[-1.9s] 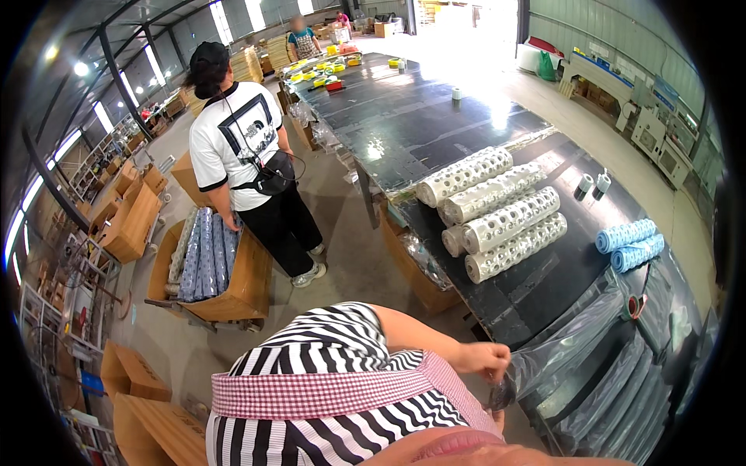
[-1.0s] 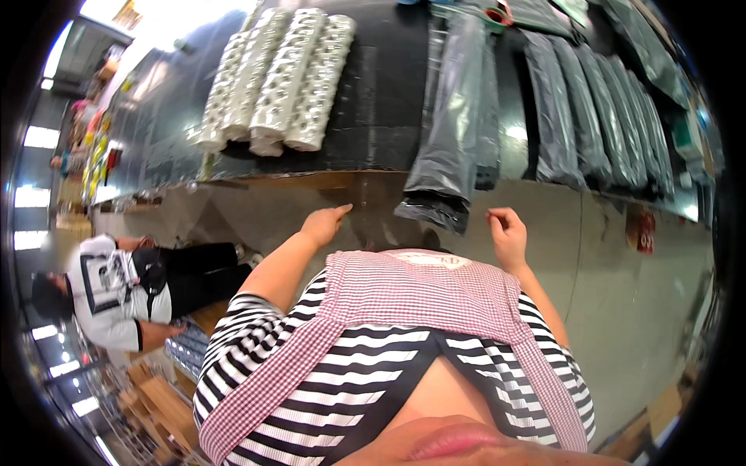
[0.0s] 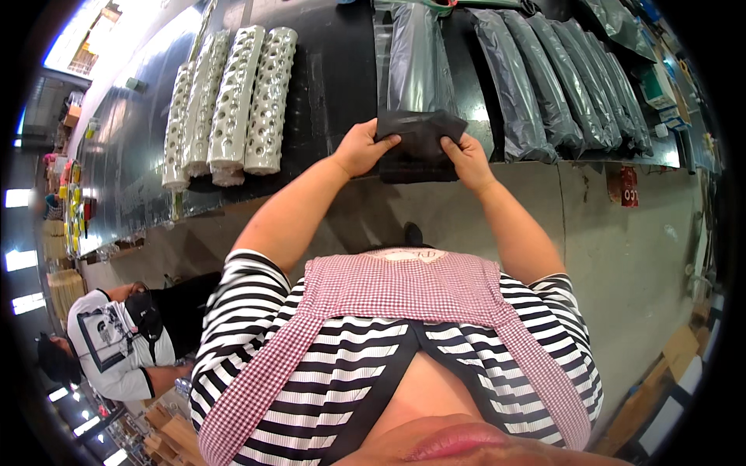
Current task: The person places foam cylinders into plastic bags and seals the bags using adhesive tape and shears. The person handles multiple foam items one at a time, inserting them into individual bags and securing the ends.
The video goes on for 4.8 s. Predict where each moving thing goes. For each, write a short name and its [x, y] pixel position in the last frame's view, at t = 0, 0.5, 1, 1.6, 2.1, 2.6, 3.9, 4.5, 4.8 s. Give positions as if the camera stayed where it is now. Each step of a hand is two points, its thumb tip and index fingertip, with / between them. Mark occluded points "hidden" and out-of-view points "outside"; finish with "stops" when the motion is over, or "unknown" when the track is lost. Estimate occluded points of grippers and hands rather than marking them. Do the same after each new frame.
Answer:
gray plastic bag with roll inside: [417, 76] [418, 78] [412, 76] [494, 82] [493, 79] [482, 90] stops
white perforated foam roll: [235, 99] [235, 99] [235, 99] [233, 94] [249, 94] [353, 149] [399, 212] [331, 216] [314, 231]
left hand: [398, 139]/[396, 133] [381, 106]/[380, 119] [386, 115]/[380, 105] [282, 119]/[269, 100] [249, 140]/[227, 122] [290, 157]/[350, 154] [351, 180]/[366, 158] [273, 204]/[279, 186] [249, 219]/[257, 209]
right hand: [441, 139]/[439, 141] [444, 124]/[445, 143] [408, 108]/[434, 99] [508, 135]/[528, 101] [509, 127]/[526, 96] [436, 119]/[399, 80] [445, 234]/[456, 177] [383, 219]/[389, 170] [374, 218]/[379, 171]

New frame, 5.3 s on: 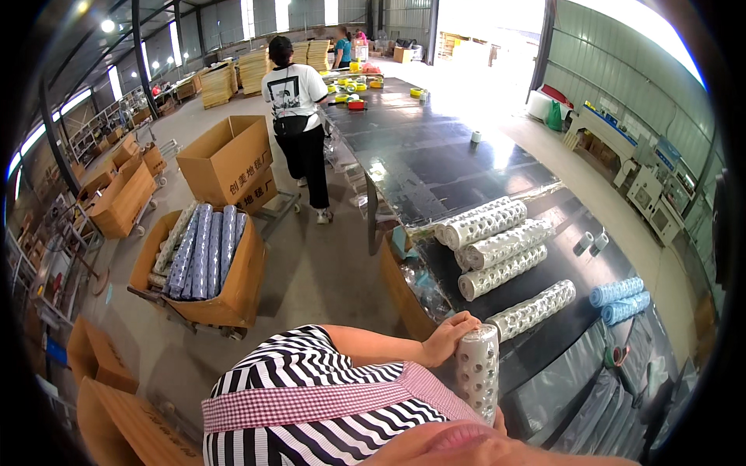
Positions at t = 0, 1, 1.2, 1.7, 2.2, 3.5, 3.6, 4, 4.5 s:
white perforated foam roll: [478, 375] hidden hidden hidden [543, 423] [523, 439] [532, 434] [525, 399] [511, 400]
gray plastic mailer bag: [550, 379] [550, 379] [550, 379] [550, 379] [550, 379] [583, 372] [587, 372] [591, 358] [592, 358]
left hand: [473, 321]/[474, 329] outside outside outside [533, 410]/[540, 388] [542, 396]/[545, 395] [554, 390]/[558, 390] [563, 353]/[565, 353] [565, 356]/[566, 354]
right hand: [481, 416]/[503, 402] [523, 438]/[543, 433] [535, 435]/[552, 433] [538, 436]/[550, 438] [533, 432]/[543, 429] outside [491, 461]/[526, 463] [517, 413]/[534, 412] [561, 387]/[563, 384]

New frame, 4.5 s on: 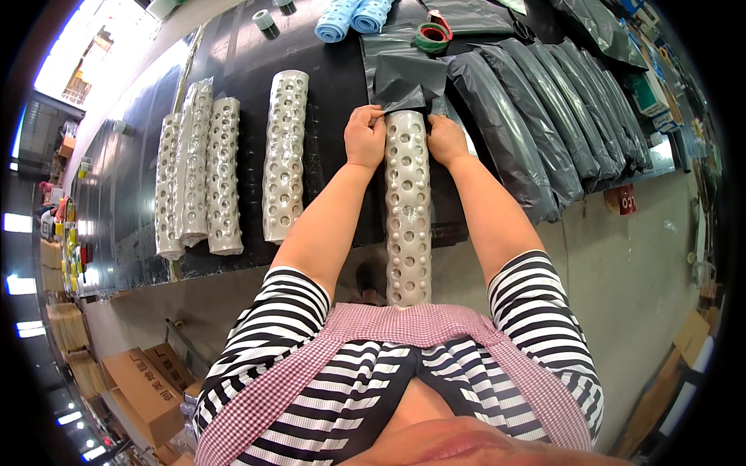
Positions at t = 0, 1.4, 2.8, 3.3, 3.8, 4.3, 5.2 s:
gray plastic mailer bag: [408, 79] [413, 147] [410, 143] [418, 136] [408, 182] [409, 187] [405, 162]
left hand: [380, 116]/[379, 113] [392, 249]/[390, 248] [419, 227]/[433, 197] [416, 189]/[420, 174] [389, 264]/[380, 252] [443, 264]/[445, 257] [385, 242]/[390, 238]
right hand: [427, 130]/[425, 123] [425, 268]/[425, 273] [425, 273]/[417, 271] [416, 257]/[410, 255] [449, 263]/[452, 271] [457, 264]/[451, 262] [452, 233]/[446, 230]

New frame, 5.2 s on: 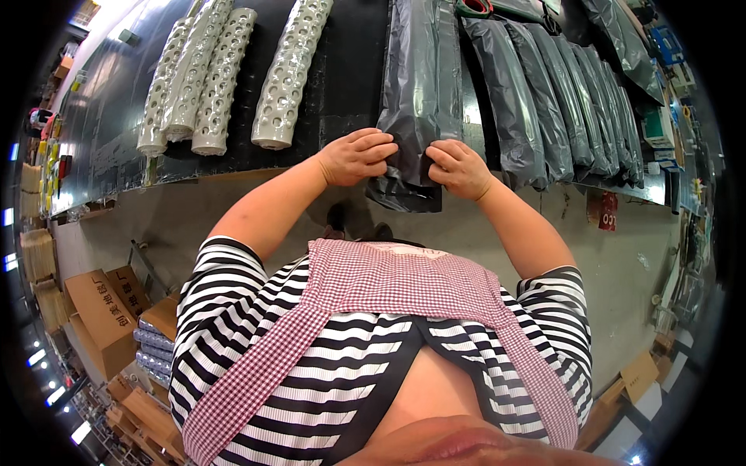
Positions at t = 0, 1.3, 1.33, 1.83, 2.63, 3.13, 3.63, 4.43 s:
gray plastic mailer bag: [410, 93] [416, 66] [417, 65] [419, 65] [411, 57] [447, 71] [471, 94] [474, 98]
white perforated foam roll: [291, 70] [291, 70] [291, 70] [291, 70] [291, 70] [291, 70] [293, 66] [423, 115]
left hand: [372, 167]/[378, 162] [389, 85]/[384, 89] [388, 84]/[385, 91] [392, 83]/[380, 91] [389, 101]/[377, 77] [353, 87]/[348, 62] [295, 104]/[274, 72] [379, 167]/[401, 170]
right hand: [440, 173]/[436, 168] [444, 101]/[448, 118] [443, 102]/[447, 118] [446, 104]/[454, 122] [405, 99]/[435, 72] [454, 114]/[473, 82] [476, 141]/[501, 103] [447, 117]/[409, 99]

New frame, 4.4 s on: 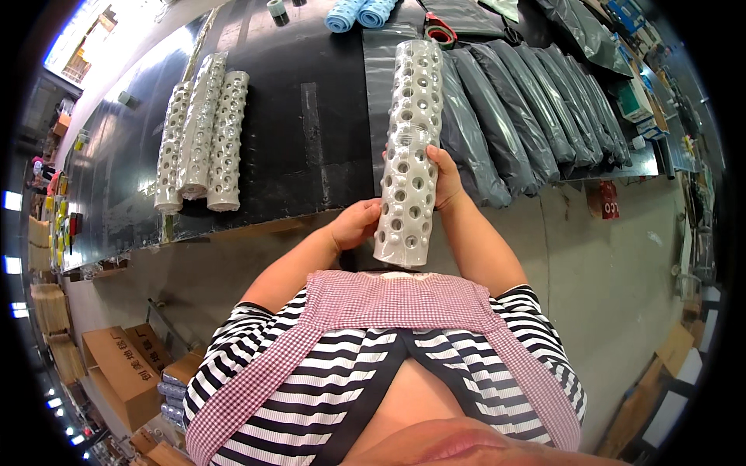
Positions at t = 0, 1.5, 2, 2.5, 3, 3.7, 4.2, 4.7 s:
white perforated foam roll: [410, 151] [343, 143] [320, 149] [314, 130] [296, 80] stops
red tape dispenser: [439, 30] [439, 30] [436, 34] [423, 15] [361, 56] [377, 25] [433, 34] [433, 34]
strip of clear tape: hidden hidden hidden hidden hidden [405, 66] [337, 82] [321, 83]
left hand: [379, 204]/[399, 204] [360, 35]/[334, 55] [343, 77]/[329, 91] [335, 67]/[329, 70] [326, 45]/[334, 56] [377, 57]/[385, 47] [307, 54]/[307, 59] [300, 69]/[296, 78]
right hand: [430, 149]/[395, 140] [363, 122]/[336, 137] [452, 32]/[456, 27] [429, 21]/[433, 16] [388, 72]/[365, 49] [392, 28]/[389, 14] [362, 19]/[347, 38] [340, 78]/[341, 81]

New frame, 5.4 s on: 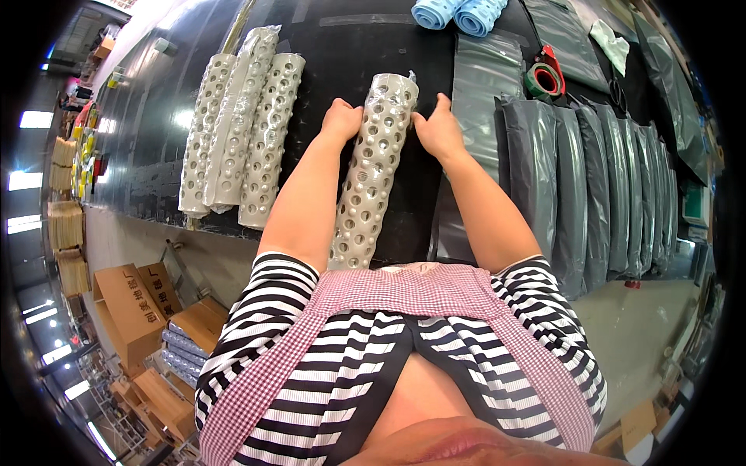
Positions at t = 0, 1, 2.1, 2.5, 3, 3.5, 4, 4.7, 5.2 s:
white perforated foam roll: [373, 169] [367, 221] [478, 296] [475, 293] [473, 306] [432, 306] [379, 300] [365, 290] [371, 303]
stack of flat gray plastic bags: [478, 134] [478, 134] [479, 144] [376, 141] [370, 154] [367, 159] stops
gray plastic mailer bag: [478, 128] hidden [482, 127] [375, 115] [369, 139] [365, 152] [358, 144] [359, 121] [343, 139]
left hand: [362, 103]/[353, 107] [390, 145]/[392, 128] [481, 143]/[455, 98] [362, 116]/[350, 83] [355, 213]/[368, 175] [365, 225]/[371, 211] [366, 202]/[370, 196] [371, 174]/[375, 171] [355, 203]/[357, 199]
right hand: [421, 112]/[442, 96] [402, 193]/[414, 157] [490, 336]/[473, 301] [497, 323]/[470, 293] [498, 318]/[477, 280] [450, 333]/[463, 276] [403, 341]/[431, 293] [399, 317]/[422, 275] [395, 311]/[426, 267]

